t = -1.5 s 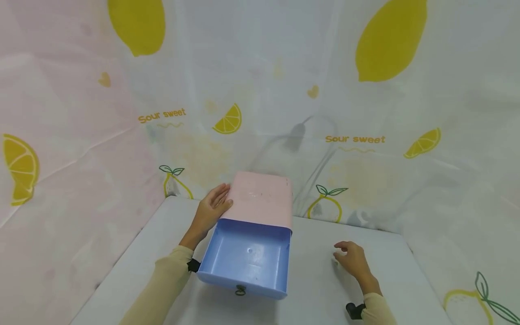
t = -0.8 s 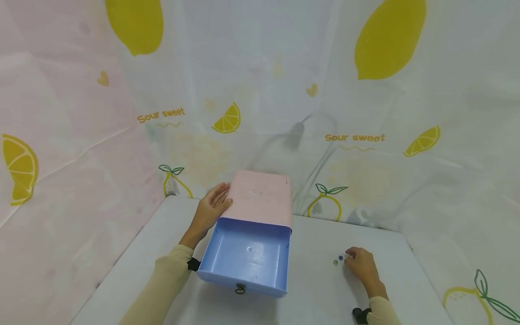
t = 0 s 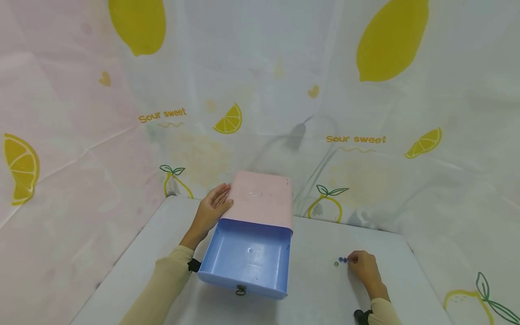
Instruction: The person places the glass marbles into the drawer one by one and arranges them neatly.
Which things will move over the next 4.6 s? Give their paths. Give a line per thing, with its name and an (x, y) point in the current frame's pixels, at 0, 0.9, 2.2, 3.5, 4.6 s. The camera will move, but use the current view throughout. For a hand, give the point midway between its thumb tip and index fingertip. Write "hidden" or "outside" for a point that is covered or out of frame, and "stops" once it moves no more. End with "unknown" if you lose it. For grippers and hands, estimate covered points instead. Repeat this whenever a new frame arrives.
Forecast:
small glass marble: (349, 260) (342, 248) (297, 230) (257, 265) (255, 280)
right hand: (347, 264) (339, 248) (294, 230) (251, 269) (248, 286)

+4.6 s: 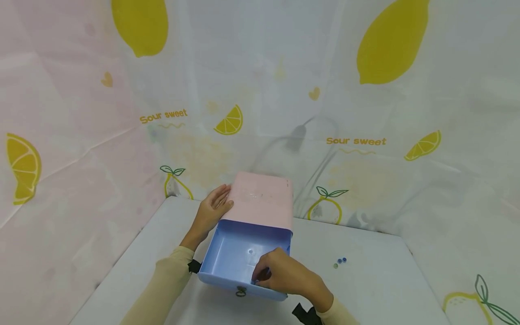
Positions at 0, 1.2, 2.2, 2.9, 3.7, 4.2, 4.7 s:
right hand: (248, 287) (264, 260) (316, 249) (335, 249) (338, 258) stops

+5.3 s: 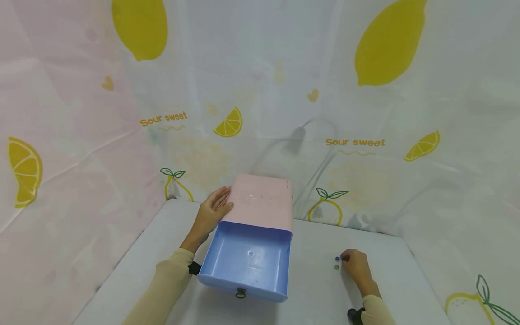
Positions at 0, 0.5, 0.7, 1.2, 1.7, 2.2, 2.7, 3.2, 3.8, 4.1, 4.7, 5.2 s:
dark blue glass marble: (343, 258) (343, 257) (341, 253) (330, 238) (315, 231) (303, 227) (294, 230) (279, 239) (254, 261) (247, 273) (244, 281) (244, 282)
right hand: (339, 262) (339, 260) (338, 255) (325, 240) (311, 233) (300, 228) (289, 231) (275, 239) (249, 262) (240, 274) (238, 285) (237, 286)

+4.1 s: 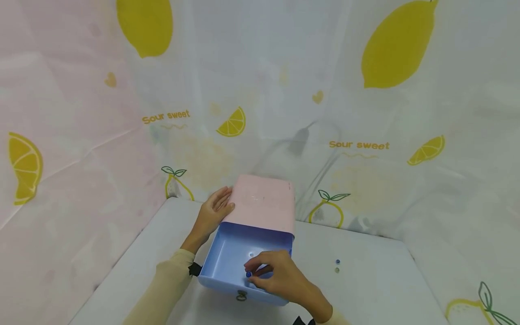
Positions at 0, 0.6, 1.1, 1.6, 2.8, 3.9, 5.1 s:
dark blue glass marble: (249, 274) (246, 283) (246, 284) (245, 285) hidden (250, 286) (250, 286)
right hand: (242, 276) (240, 287) (238, 288) (238, 289) (239, 283) (273, 249) (321, 242)

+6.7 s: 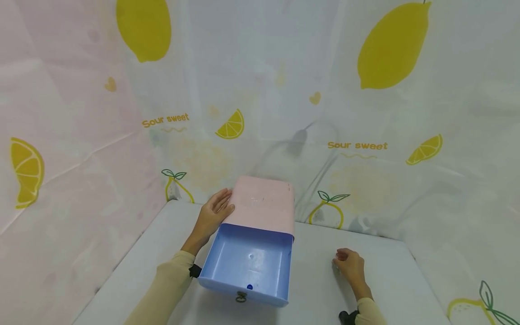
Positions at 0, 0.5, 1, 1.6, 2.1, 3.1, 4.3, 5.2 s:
light blue glass marble: hidden (338, 261) (337, 257) (328, 242) (316, 235) (297, 235) (260, 255) (236, 270)
right hand: (334, 258) (335, 261) (335, 256) (325, 240) (313, 234) (294, 234) (256, 256) (228, 270)

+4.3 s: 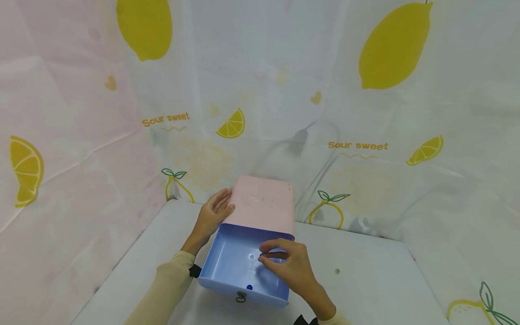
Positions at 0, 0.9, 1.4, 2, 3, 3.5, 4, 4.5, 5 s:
light blue glass marble: (261, 255) (236, 270) (231, 279) hidden hidden hidden hidden hidden hidden
right hand: (256, 256) (229, 270) (224, 280) (224, 279) (260, 248) (300, 239) (317, 245) (325, 254) (330, 266)

